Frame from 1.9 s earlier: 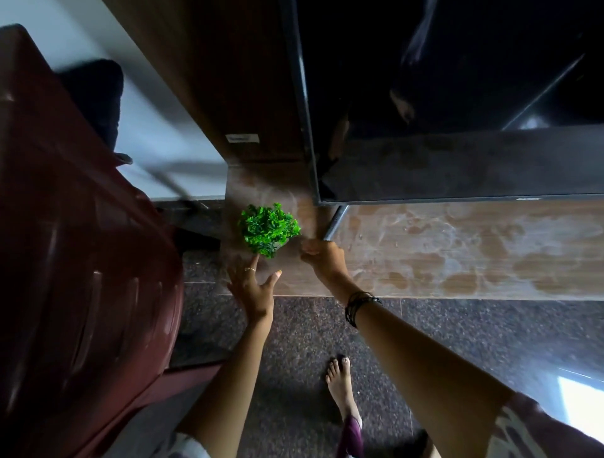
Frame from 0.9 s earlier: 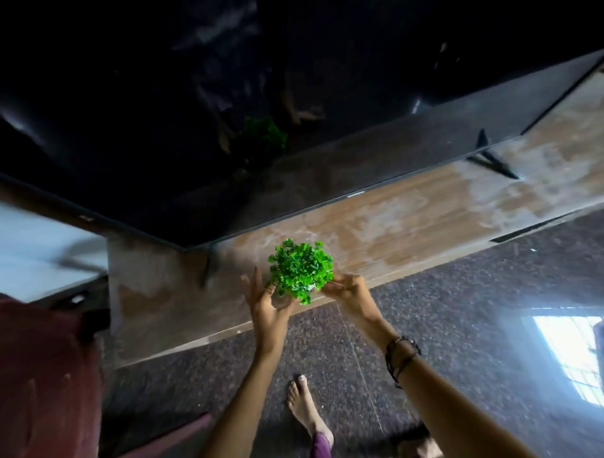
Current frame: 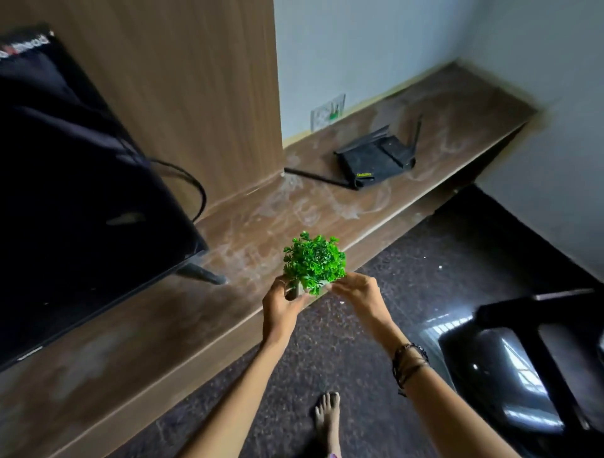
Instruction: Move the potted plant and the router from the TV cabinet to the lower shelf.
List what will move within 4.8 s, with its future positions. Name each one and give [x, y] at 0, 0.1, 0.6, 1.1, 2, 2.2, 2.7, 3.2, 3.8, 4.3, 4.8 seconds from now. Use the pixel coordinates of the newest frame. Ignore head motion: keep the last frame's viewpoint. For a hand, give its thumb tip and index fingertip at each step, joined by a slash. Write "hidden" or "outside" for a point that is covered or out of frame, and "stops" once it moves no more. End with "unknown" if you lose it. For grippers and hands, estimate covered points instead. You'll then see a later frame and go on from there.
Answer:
small green plant in white pot: [314, 263] [330, 244] [360, 206] [358, 196] [358, 201] [358, 201] [357, 198] [362, 203] [389, 244] [347, 252] [318, 250]
left hand: [311, 293]/[301, 275] [323, 272]/[314, 255] [360, 233]/[350, 223] [368, 214]/[353, 210] [346, 216]/[336, 207] [348, 217]/[336, 209] [358, 215]/[340, 210] [366, 214]/[359, 224] [389, 258]/[378, 251] [348, 263]/[340, 262] [322, 262]/[319, 264]
right hand: [324, 288]/[321, 281] [339, 268]/[337, 262] [374, 225]/[368, 223] [374, 215]/[371, 202] [373, 214]/[365, 212] [373, 212]/[366, 210] [365, 209]/[362, 202] [370, 214]/[366, 207] [396, 262]/[393, 255] [353, 264]/[355, 263] [331, 266]/[325, 255]

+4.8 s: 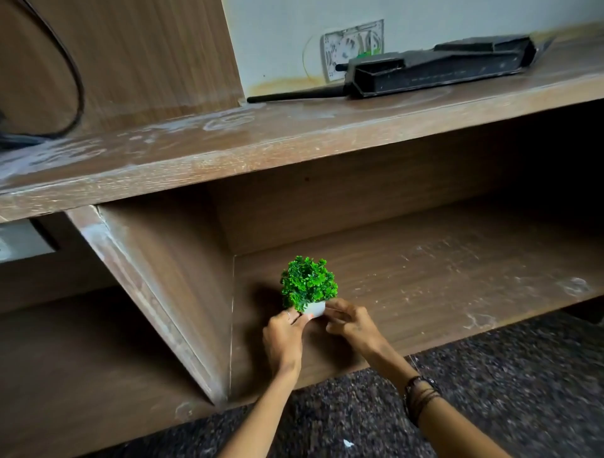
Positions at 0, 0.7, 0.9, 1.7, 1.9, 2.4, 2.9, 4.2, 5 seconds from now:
black router with antennas: [439, 68] [439, 68] [439, 68] [434, 63] [421, 69] [442, 49] outside [440, 278] [407, 274]
left hand: [310, 313]/[304, 316] [336, 329]/[345, 326] [385, 288]/[398, 287] [433, 79]/[360, 43] [422, 80]/[346, 58] [431, 44]/[374, 20] outside [410, 305]/[402, 270] [381, 297]/[370, 263]
right hand: [333, 334]/[328, 308] [345, 319]/[338, 320] [393, 279]/[384, 277] [449, 72]/[513, 9] [455, 55]/[491, 31] [483, 34]/[533, 6] outside [471, 303]/[509, 271] [445, 291]/[469, 262]

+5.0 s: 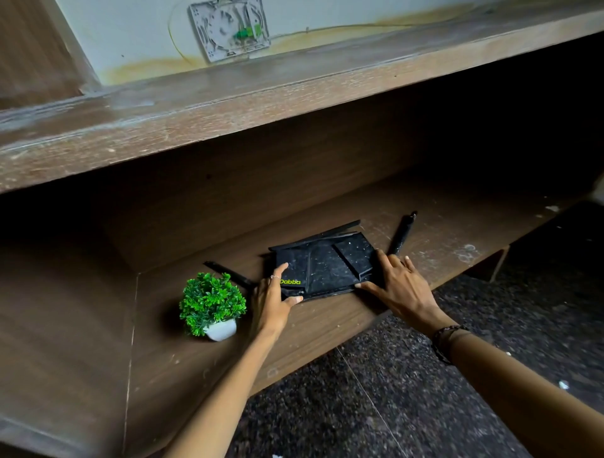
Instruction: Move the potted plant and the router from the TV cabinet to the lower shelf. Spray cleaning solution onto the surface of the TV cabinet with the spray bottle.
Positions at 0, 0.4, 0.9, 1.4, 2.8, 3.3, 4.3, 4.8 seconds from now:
left hand: [299, 295]/[285, 260] [299, 296]/[284, 263] [338, 284]/[333, 247] [337, 280]/[303, 212] unknown
right hand: [356, 279]/[377, 245] [357, 282]/[380, 246] [343, 285]/[344, 250] [334, 243]/[340, 198] unknown

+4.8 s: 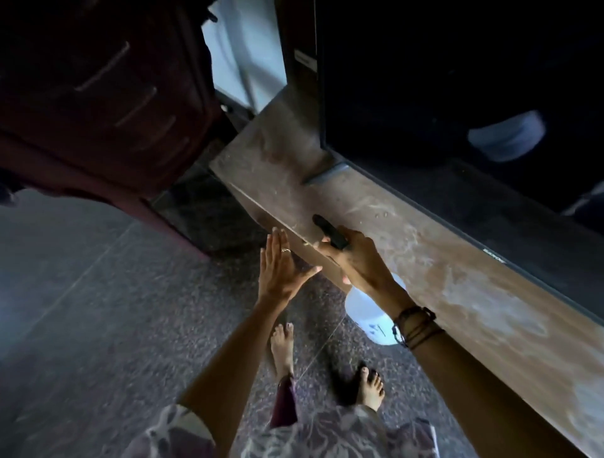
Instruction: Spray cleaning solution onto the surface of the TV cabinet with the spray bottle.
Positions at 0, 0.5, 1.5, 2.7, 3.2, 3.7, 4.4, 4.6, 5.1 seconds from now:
white spray bottle with black nozzle: [368, 293] [306, 247] [369, 296] outside outside outside outside outside outside
left hand: [320, 263]/[277, 227] [282, 213]/[242, 171] [329, 244]/[312, 197] [503, 359]/[506, 330] outside outside outside outside outside
right hand: [316, 242]/[324, 248] [273, 191]/[278, 198] [360, 232]/[366, 212] outside/[600, 392] outside outside outside outside outside

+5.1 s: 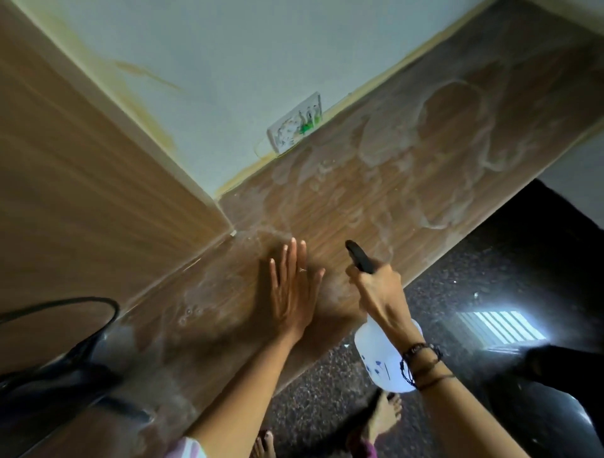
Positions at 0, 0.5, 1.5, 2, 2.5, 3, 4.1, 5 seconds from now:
white spray bottle with black nozzle: [381, 335] [413, 257] [490, 151] [576, 171] [590, 82] outside hidden hidden
left hand: [321, 267]/[298, 242] [343, 206]/[323, 185] [444, 123]/[421, 104] [535, 123]/[515, 105] [540, 66]/[521, 47] [593, 45]/[596, 2] unknown
right hand: [349, 269]/[348, 278] [390, 195]/[390, 208] [471, 98]/[470, 106] [579, 114]/[568, 127] [585, 24]/[586, 28] outside unknown

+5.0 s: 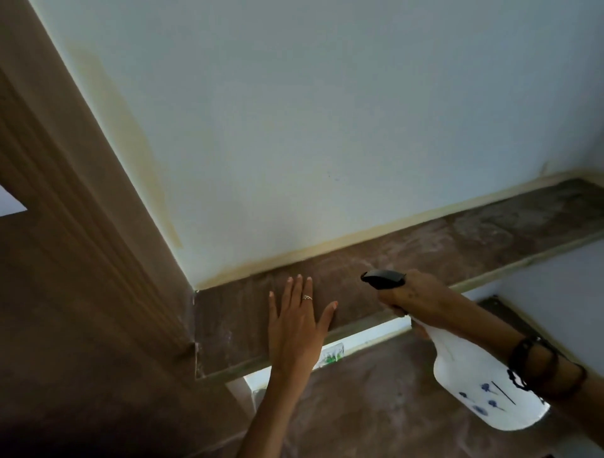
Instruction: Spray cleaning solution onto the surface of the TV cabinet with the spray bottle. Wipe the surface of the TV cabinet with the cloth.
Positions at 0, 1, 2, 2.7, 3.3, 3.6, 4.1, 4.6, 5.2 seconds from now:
white spray bottle with black nozzle: [469, 364] [586, 341] outside outside outside hidden hidden hidden hidden
left hand: [335, 305]/[305, 270] [451, 268]/[414, 246] [575, 213]/[547, 196] [592, 241]/[581, 223] outside outside unknown
right hand: [372, 289]/[391, 308] [501, 257]/[509, 275] outside outside outside unknown

